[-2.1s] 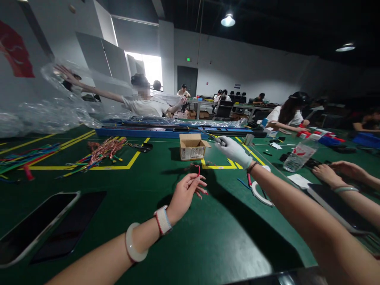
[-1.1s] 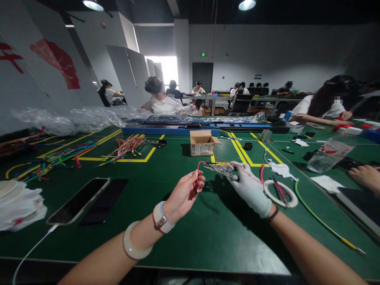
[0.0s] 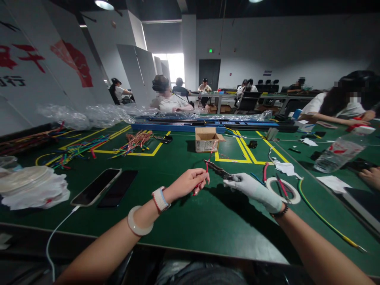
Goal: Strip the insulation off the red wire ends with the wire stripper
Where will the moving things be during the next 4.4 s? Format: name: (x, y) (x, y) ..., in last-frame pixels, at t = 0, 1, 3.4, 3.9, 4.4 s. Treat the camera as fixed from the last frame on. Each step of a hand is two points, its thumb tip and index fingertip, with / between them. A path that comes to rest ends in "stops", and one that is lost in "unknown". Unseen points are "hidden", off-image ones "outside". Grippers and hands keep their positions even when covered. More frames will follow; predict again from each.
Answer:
metal wire stripper: (223, 173) (231, 170) (231, 174) stops
red wire with exposed copper strands: (211, 155) (221, 157) (223, 160) (219, 163) (218, 162)
lidded drink cup wrapped in tissue: (31, 188) hidden hidden hidden (79, 176)
right hand: (224, 181)/(231, 189) (233, 178)/(232, 178) (236, 182)/(234, 181) (232, 183)/(233, 185) (230, 181)/(232, 184)

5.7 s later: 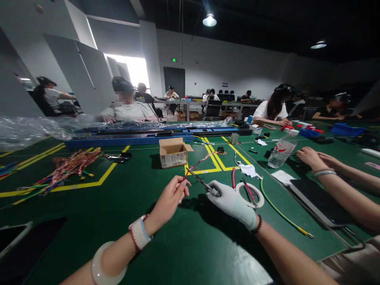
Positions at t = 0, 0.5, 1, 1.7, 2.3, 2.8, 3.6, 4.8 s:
metal wire stripper: (206, 186) (205, 185) (210, 186) (211, 182) (207, 186) (205, 195) (204, 195) (206, 178)
red wire with exposed copper strands: (193, 167) (193, 163) (192, 173) (193, 165) (203, 168) (190, 178) (195, 181) (185, 181)
left hand: (188, 181)/(190, 185) (187, 182)/(185, 188) (189, 187)/(192, 195) (188, 190)/(188, 195) (190, 188)/(194, 193) (184, 191)/(190, 189) (182, 185)/(183, 191) (180, 189)/(182, 193)
right hand: (210, 194)/(210, 194) (210, 196)/(210, 196) (212, 191)/(208, 187) (220, 186)/(213, 174) (211, 193)/(212, 194) (209, 206)/(208, 216) (213, 210)/(204, 216) (219, 182)/(209, 169)

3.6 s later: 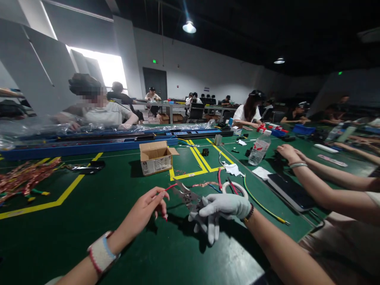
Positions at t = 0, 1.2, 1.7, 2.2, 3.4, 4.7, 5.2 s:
metal wire stripper: (192, 200) (193, 182) (190, 187) (191, 188) (189, 192) stops
red wire with exposed copper strands: (181, 187) (170, 187) (179, 192) (180, 195) (177, 198) stops
left hand: (167, 192)/(168, 199) (164, 198)/(167, 201) (170, 204)/(174, 209) (171, 207)/(174, 218) (170, 206)/(172, 213) (167, 203)/(171, 208) (167, 205)/(174, 205)
right hand: (201, 215)/(193, 223) (206, 185)/(196, 172) (204, 186)/(194, 169) (204, 186)/(195, 167) (198, 190)/(192, 176) (200, 191)/(193, 170) (196, 192)/(191, 172)

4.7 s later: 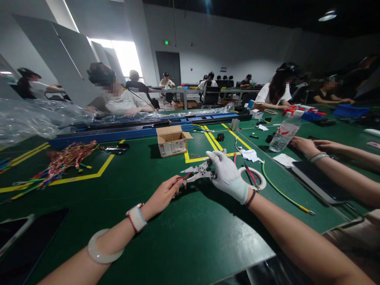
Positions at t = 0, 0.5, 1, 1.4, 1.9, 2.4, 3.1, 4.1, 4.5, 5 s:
red wire with exposed copper strands: (191, 175) (191, 176) (192, 180) (190, 180) (191, 179) (192, 178) (192, 181) stops
left hand: (183, 181)/(186, 186) (183, 183)/(189, 184) (184, 185)/(190, 188) (184, 183)/(189, 184) (185, 183)/(189, 185) (185, 183)/(189, 186) (186, 184)/(192, 185) (186, 186)/(188, 192) stops
right hand: (214, 173)/(207, 153) (210, 174)/(205, 155) (208, 175)/(204, 156) (206, 177)/(203, 155) (209, 176)/(204, 155) (210, 175)/(205, 155) (206, 177)/(203, 156) (210, 175)/(205, 161) (208, 177)/(204, 163) (208, 178)/(204, 167)

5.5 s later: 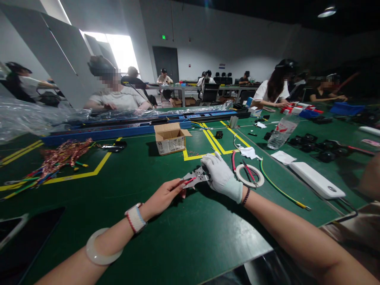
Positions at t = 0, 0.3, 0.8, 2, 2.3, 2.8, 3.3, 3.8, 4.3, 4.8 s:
left hand: (185, 184)/(186, 194) (186, 184)/(189, 189) (186, 187)/(193, 186) (182, 189)/(190, 191) (183, 188)/(192, 186) (186, 184)/(191, 189) (187, 183)/(191, 191) (187, 182)/(191, 190) (187, 182)/(192, 189) (188, 182)/(194, 185)
right hand: (206, 175)/(201, 163) (204, 177)/(200, 167) (207, 173)/(202, 165) (206, 175)/(202, 163) (206, 175)/(202, 166) (208, 177)/(203, 170) (208, 177)/(205, 171) (208, 175)/(205, 170) (208, 172)/(206, 168) (212, 167)/(203, 157)

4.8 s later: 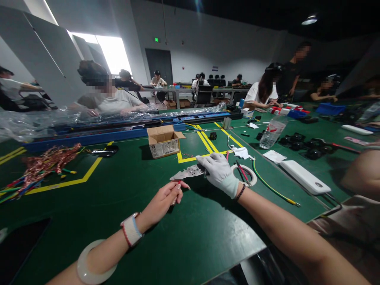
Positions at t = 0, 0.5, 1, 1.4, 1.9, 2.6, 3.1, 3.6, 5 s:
metal wire stripper: (193, 171) (192, 170) (192, 171) (198, 155) (189, 157) (239, 139) (258, 137) (193, 162) (179, 170)
red wire with exposed copper strands: (179, 183) (180, 183) (178, 183) (193, 150) (192, 155) (245, 140) (265, 136) (198, 160) (176, 184)
left hand: (182, 185)/(188, 188) (182, 184)/(187, 188) (181, 183)/(186, 188) (173, 173)/(181, 173) (195, 177)/(192, 179) (190, 247)/(193, 244) (237, 152)/(230, 162) (196, 177)/(197, 178) (178, 191)/(177, 195)
right hand: (206, 168)/(197, 159) (204, 168)/(196, 163) (205, 172)/(195, 165) (199, 163)/(198, 161) (187, 168)/(188, 170) (236, 149)/(227, 148) (254, 147)/(245, 148) (192, 170)/(195, 175) (177, 180)/(181, 184)

